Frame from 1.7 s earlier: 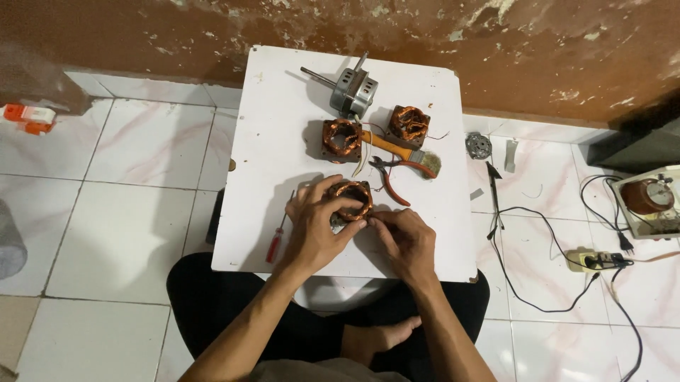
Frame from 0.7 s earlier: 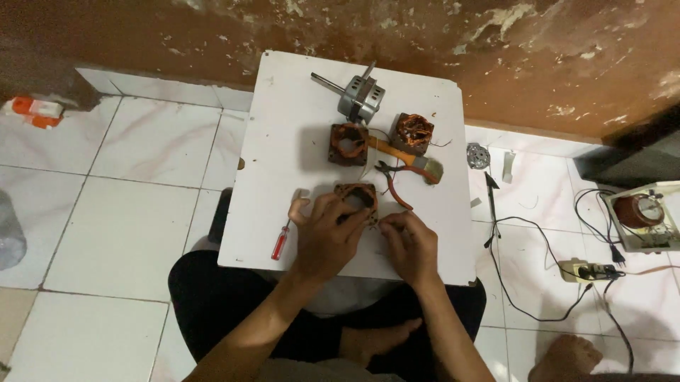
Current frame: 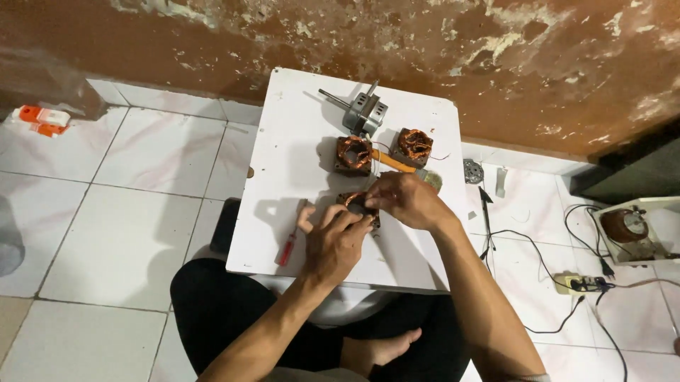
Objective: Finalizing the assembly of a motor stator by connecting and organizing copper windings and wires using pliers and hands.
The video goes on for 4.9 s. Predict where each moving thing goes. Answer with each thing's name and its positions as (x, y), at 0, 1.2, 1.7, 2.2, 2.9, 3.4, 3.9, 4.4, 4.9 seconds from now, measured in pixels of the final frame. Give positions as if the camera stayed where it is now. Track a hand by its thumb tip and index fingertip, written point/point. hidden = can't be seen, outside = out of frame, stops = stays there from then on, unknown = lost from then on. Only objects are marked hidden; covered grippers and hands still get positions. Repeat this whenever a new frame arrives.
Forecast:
short piece of thin wire: hidden hidden hidden hidden (376, 231) (376, 280) (367, 292) (367, 286) (372, 277)
left hand: (374, 224)/(374, 216) (363, 223)/(364, 218) (353, 203)/(357, 201) (349, 207)/(356, 206) (368, 233)/(360, 233) (374, 278)/(367, 278) (357, 288)/(351, 286) (352, 285)/(350, 283) (358, 276)/(356, 273)
right hand: (369, 207)/(370, 204) (387, 228)/(385, 219) (388, 230)/(388, 216) (388, 228)/(388, 219) (384, 235)/(385, 226) (382, 283)/(379, 281) (379, 289)/(381, 291) (381, 289)/(383, 290) (385, 280)/(384, 280)

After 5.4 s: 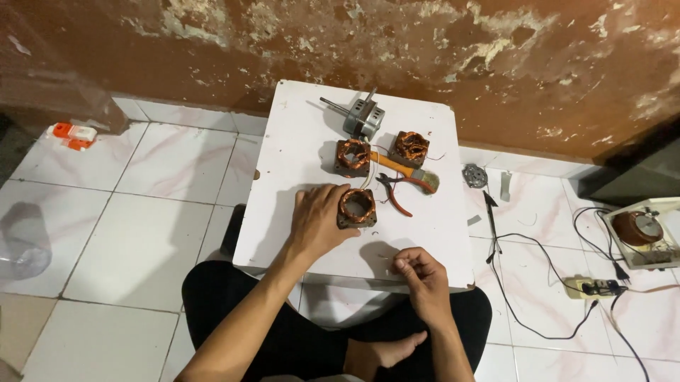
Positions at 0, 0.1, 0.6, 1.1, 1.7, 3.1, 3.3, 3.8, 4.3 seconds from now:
square stator with neat copper winding ring: (357, 208) (355, 207) (327, 184) (301, 148) (302, 155) stops
dark square stator with copper windings: (353, 157) (353, 157) (353, 157) (353, 157) (352, 165) (351, 198) (351, 197) (354, 198) (357, 198)
left hand: (357, 233)/(349, 187) (356, 229)/(348, 189) (338, 211)/(321, 163) (310, 172)/(293, 136) (356, 185)/(357, 144) (361, 213)/(354, 194) (361, 211)/(353, 193) (356, 212)/(349, 199) (357, 215)/(344, 204)
right hand: (396, 262)/(393, 262) (394, 262)/(392, 262) (395, 261)/(392, 263) (392, 259)/(389, 261) (396, 175)/(394, 175) (374, 207)/(380, 214) (371, 204)/(372, 211) (369, 207)/(371, 208) (369, 205)/(370, 205)

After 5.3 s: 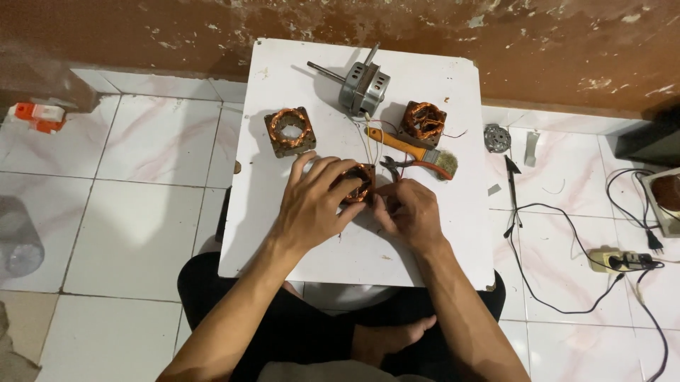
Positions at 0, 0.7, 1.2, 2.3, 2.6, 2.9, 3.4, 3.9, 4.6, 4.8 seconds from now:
left hand: (364, 203)/(360, 181) (361, 190)/(357, 183) (360, 191)/(358, 186) (354, 193)/(348, 189) (358, 192)/(353, 188) (358, 191)/(356, 186) (357, 187)/(356, 189) (355, 189)/(358, 194) (359, 183)/(359, 188) (358, 183)/(357, 185)
right hand: (373, 194)/(378, 195) (377, 188)/(376, 183) (370, 181)/(372, 177) (373, 181)/(374, 177) (374, 181)/(376, 180) (374, 181)/(376, 180) (359, 170)/(360, 169) (355, 178)/(360, 170) (354, 177)/(355, 165) (352, 177)/(354, 164)

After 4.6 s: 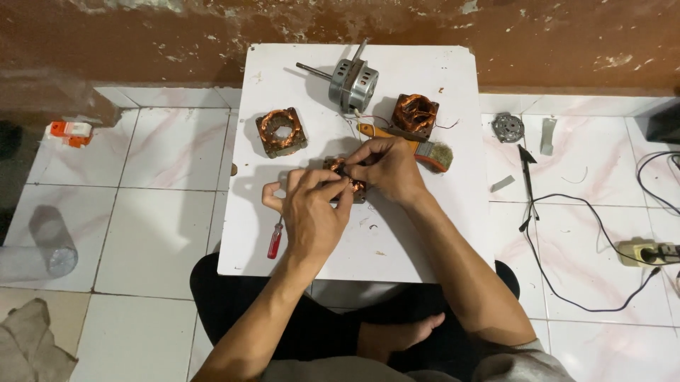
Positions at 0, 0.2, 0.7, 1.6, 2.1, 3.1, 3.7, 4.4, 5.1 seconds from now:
right hand: (345, 176)/(345, 164) (343, 176)/(345, 163) (343, 172)/(345, 162) (356, 191)/(355, 183) (349, 191)/(355, 180) (349, 188)/(359, 181) (351, 193)/(360, 183) (354, 168)/(358, 166) (347, 173)/(341, 170)

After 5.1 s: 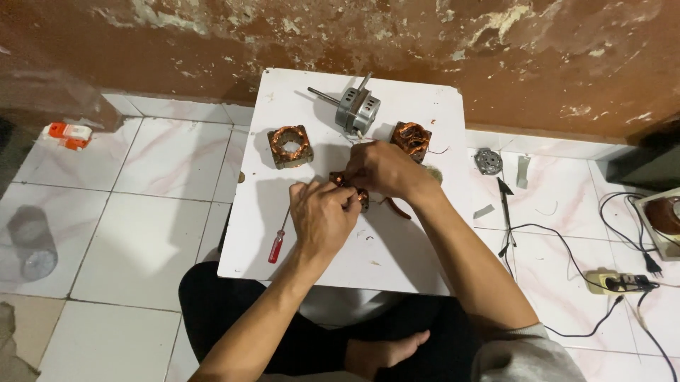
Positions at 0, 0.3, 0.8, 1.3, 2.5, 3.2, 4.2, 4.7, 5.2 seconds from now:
dark square stator with copper windings: (351, 190) (351, 190) (355, 189) (353, 186) (349, 191) (344, 192) (348, 192) (350, 204) (346, 204)
left hand: (353, 194)/(355, 192) (354, 194)/(357, 187) (353, 194)/(354, 189) (350, 190)/(353, 195) (341, 202)/(347, 203) (339, 202)/(345, 204) (347, 214)/(350, 196) (343, 205)/(343, 205) (328, 196)/(330, 195)
right hand: (350, 185)/(345, 181) (361, 172)/(358, 169) (366, 201)/(365, 192) (364, 201)/(365, 191) (349, 207)/(357, 202) (354, 211)/(361, 208) (361, 207)/(356, 191) (371, 199)/(368, 198) (361, 205)/(362, 196)

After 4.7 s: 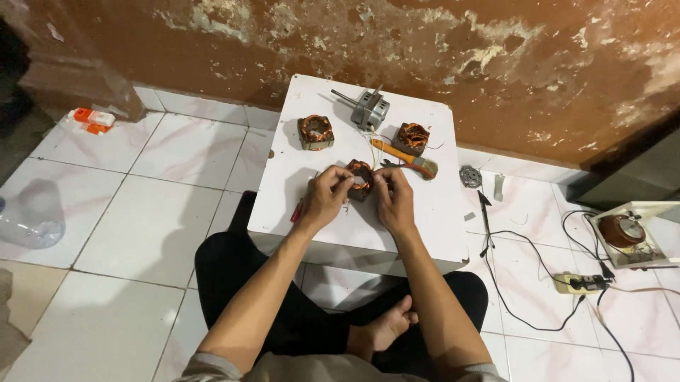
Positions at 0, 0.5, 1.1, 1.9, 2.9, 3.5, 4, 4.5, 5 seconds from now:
left hand: (353, 179)/(353, 180) (341, 172)/(342, 172) (336, 169)/(339, 177) (263, 207)/(238, 198) (260, 214)/(244, 204) (265, 207)/(239, 193) (303, 176)/(297, 163) (350, 178)/(348, 176) (357, 183)/(350, 174)
right hand: (376, 176)/(374, 177) (368, 181)/(369, 174) (367, 181)/(371, 178) (356, 190)/(363, 179) (360, 184)/(365, 172) (357, 189)/(366, 175) (368, 183)/(370, 178) (367, 178)/(368, 175) (369, 177)/(372, 172)

